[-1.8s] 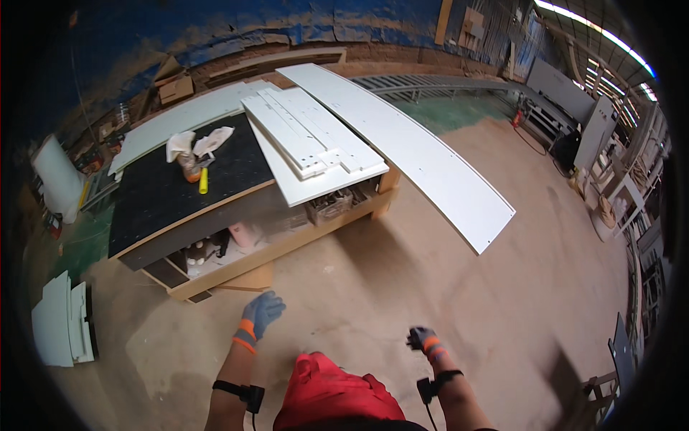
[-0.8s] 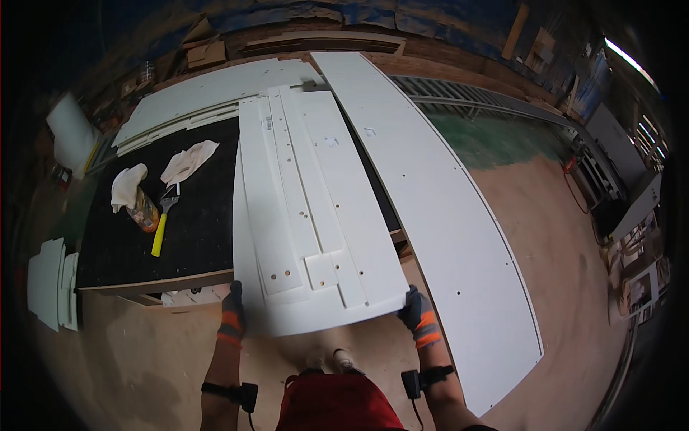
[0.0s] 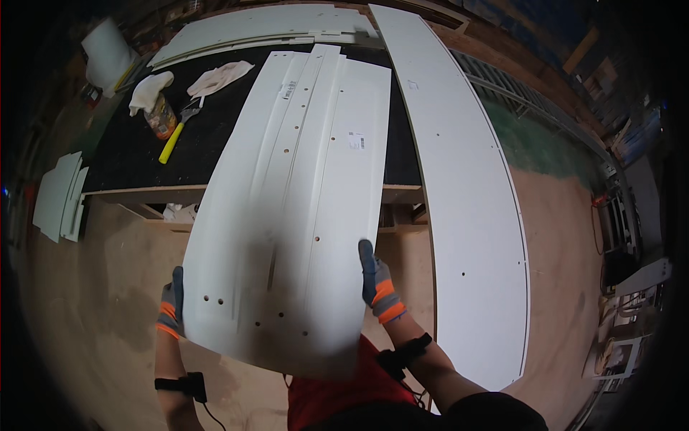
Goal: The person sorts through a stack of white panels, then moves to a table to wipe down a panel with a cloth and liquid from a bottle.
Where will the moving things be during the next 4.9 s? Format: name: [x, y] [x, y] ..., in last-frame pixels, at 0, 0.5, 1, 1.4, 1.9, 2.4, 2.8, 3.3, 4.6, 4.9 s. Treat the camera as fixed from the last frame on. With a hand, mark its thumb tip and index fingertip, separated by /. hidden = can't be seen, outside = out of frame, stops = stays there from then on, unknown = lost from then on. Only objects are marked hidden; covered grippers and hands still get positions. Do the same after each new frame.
stack of white panels: [296, 205] [279, 232] [270, 227] [262, 229] [248, 266] [224, 352] [175, 398] [101, 363] [89, 326] [85, 319]
left hand: [179, 268]/[193, 283] [151, 315]/[161, 330] [167, 322]/[169, 333] [161, 302]/[166, 325] [153, 311]/[166, 332] [147, 388]/[161, 397] outside [108, 417]/[124, 428] [82, 374]/[96, 385] [95, 384]/[110, 396]
right hand: [365, 245]/[353, 261] [334, 325]/[322, 336] [372, 206]/[347, 213] [375, 194]/[351, 200] [377, 196]/[354, 198] [340, 265]/[315, 258] [221, 329]/[216, 316] [93, 290]/[101, 289] [82, 256]/[90, 258] [77, 247]/[86, 250]

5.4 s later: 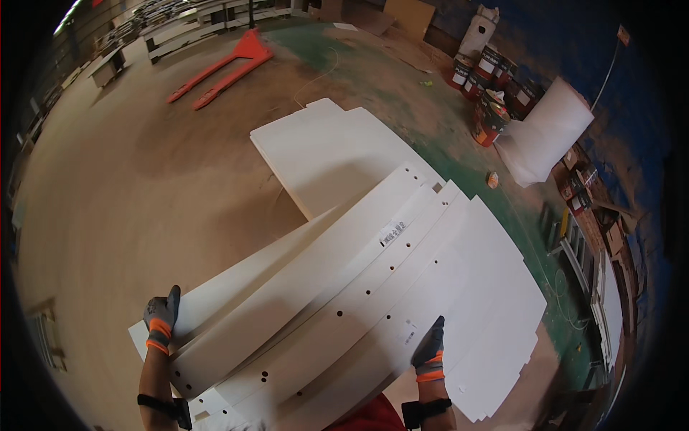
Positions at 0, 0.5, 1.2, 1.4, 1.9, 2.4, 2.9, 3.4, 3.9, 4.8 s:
stack of white panels: [318, 307] [326, 300] [324, 298] [330, 293] [337, 275] [334, 276] [333, 272] [352, 265] hidden hidden
bundle of narrow white slats: hidden hidden hidden hidden hidden hidden hidden hidden [366, 245] [379, 307]
left hand: [177, 288]/[170, 308] [176, 290]/[169, 314] [172, 287]/[169, 314] [176, 289]/[171, 317] [197, 284]/[195, 300] [203, 353]/[225, 348] [204, 349]/[228, 344] [173, 321]/[159, 313] [315, 283]/[291, 253] [353, 384]/[323, 357]
right hand: [444, 321]/[427, 306] [446, 316]/[429, 298] [445, 300]/[426, 295] [449, 297]/[429, 293] [447, 265]/[439, 293] [411, 288]/[437, 282] [407, 285]/[431, 281] [412, 287]/[440, 285] [342, 304]/[379, 302] [387, 381]/[413, 374]

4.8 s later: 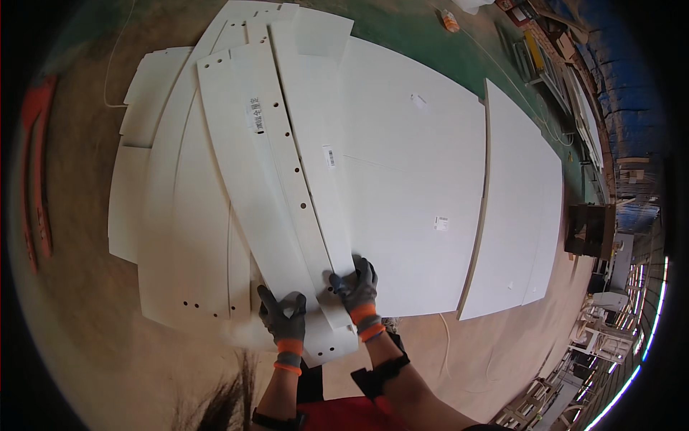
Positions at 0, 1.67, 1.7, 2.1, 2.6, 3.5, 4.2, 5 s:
bundle of narrow white slats: [285, 205] [311, 207] [318, 206] [423, 214] [447, 211] [450, 207] [453, 192] [453, 192]
white board with label: [311, 173] [311, 173] [311, 173] [311, 173] [311, 173] [311, 173] [311, 173] [359, 181]
left hand: [301, 299]/[258, 287] [324, 326]/[319, 313] [328, 326]/[322, 314] [402, 310]/[386, 285] [407, 276]/[399, 260] [414, 250]/[406, 219] [395, 228]/[395, 199] [359, 200]/[346, 171]
right hand: [333, 281]/[360, 261] [337, 335]/[333, 308] [341, 337]/[336, 311] [411, 314]/[410, 303] [452, 283]/[449, 271] [467, 272]/[478, 256] [401, 254]/[416, 228] [340, 276]/[361, 243]

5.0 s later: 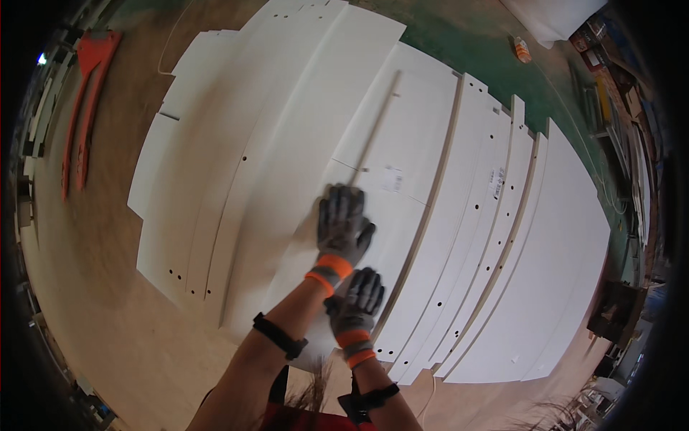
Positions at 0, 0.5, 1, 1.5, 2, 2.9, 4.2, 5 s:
white board with label: [382, 205] [427, 210] stops
white board with drilled holes: [221, 151] [235, 156] [295, 167] [378, 188] [389, 204] [389, 204] [351, 194] [357, 164]
narrow white strip: [264, 167] [264, 167] [346, 180] [382, 186] [368, 160] [390, 163] [398, 194] [398, 194]
left hand: [371, 226]/[362, 191] [221, 177]/[197, 164] [284, 217]/[258, 185] [367, 261]/[339, 216] [338, 232]/[320, 184] [364, 199]/[364, 157] [320, 194]/[311, 166] [199, 293]/[214, 292]
right hand: [330, 299]/[361, 272] [280, 248]/[298, 213] [300, 257]/[332, 237] [354, 294]/[364, 273] [342, 282]/[360, 257] [406, 355]/[436, 350] [401, 346]/[431, 335] [373, 358]/[363, 356]

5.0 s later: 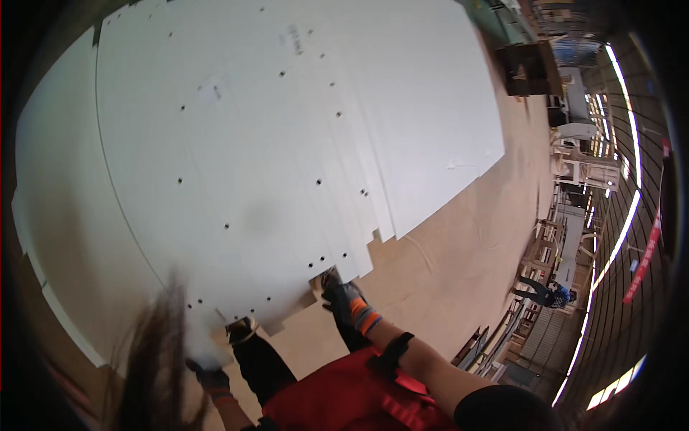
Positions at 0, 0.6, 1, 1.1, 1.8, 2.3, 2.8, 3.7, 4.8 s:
white board with label: [226, 129] [226, 129] [226, 129] [226, 129] [226, 129] [241, 108] [238, 113] [240, 127] [240, 127]
wide white panel: [70, 205] [59, 251] [58, 231] [65, 213] [96, 201] stops
left hand: [189, 362]/[197, 348] [79, 307]/[79, 305] [69, 279]/[70, 271] [73, 271]/[76, 265] [71, 272]/[63, 268] [210, 249]/[182, 219] [208, 247]/[179, 216] [273, 225]/[266, 195] [275, 392]/[272, 387]
right hand: [335, 276]/[328, 280] [236, 346]/[243, 328] [227, 349]/[229, 340] [227, 344]/[232, 337] [271, 321]/[275, 310] [309, 280]/[301, 281] [304, 275]/[296, 276] [347, 313]/[335, 310] [377, 241]/[348, 237]

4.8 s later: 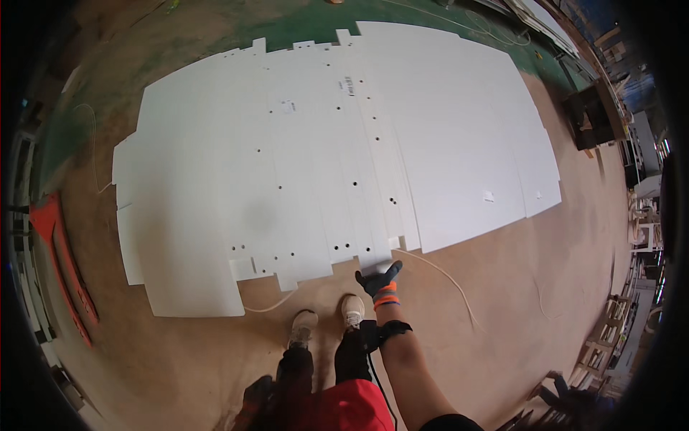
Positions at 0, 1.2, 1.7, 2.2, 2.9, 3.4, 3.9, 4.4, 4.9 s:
left hand: [269, 385]/[270, 382] [269, 396]/[275, 392] [234, 389]/[237, 384] [229, 249]/[234, 250] [498, 226]/[492, 229] [548, 179]/[547, 178] [556, 152]/[555, 154] [556, 109]/[558, 111] [546, 68]/[545, 69]
right hand: [399, 263]/[376, 262] [298, 283]/[293, 285] [315, 332]/[316, 330] [423, 400]/[422, 398] [528, 348]/[522, 347] [575, 282]/[570, 283] [588, 218]/[587, 219] [582, 135]/[579, 136] [568, 109]/[567, 111]

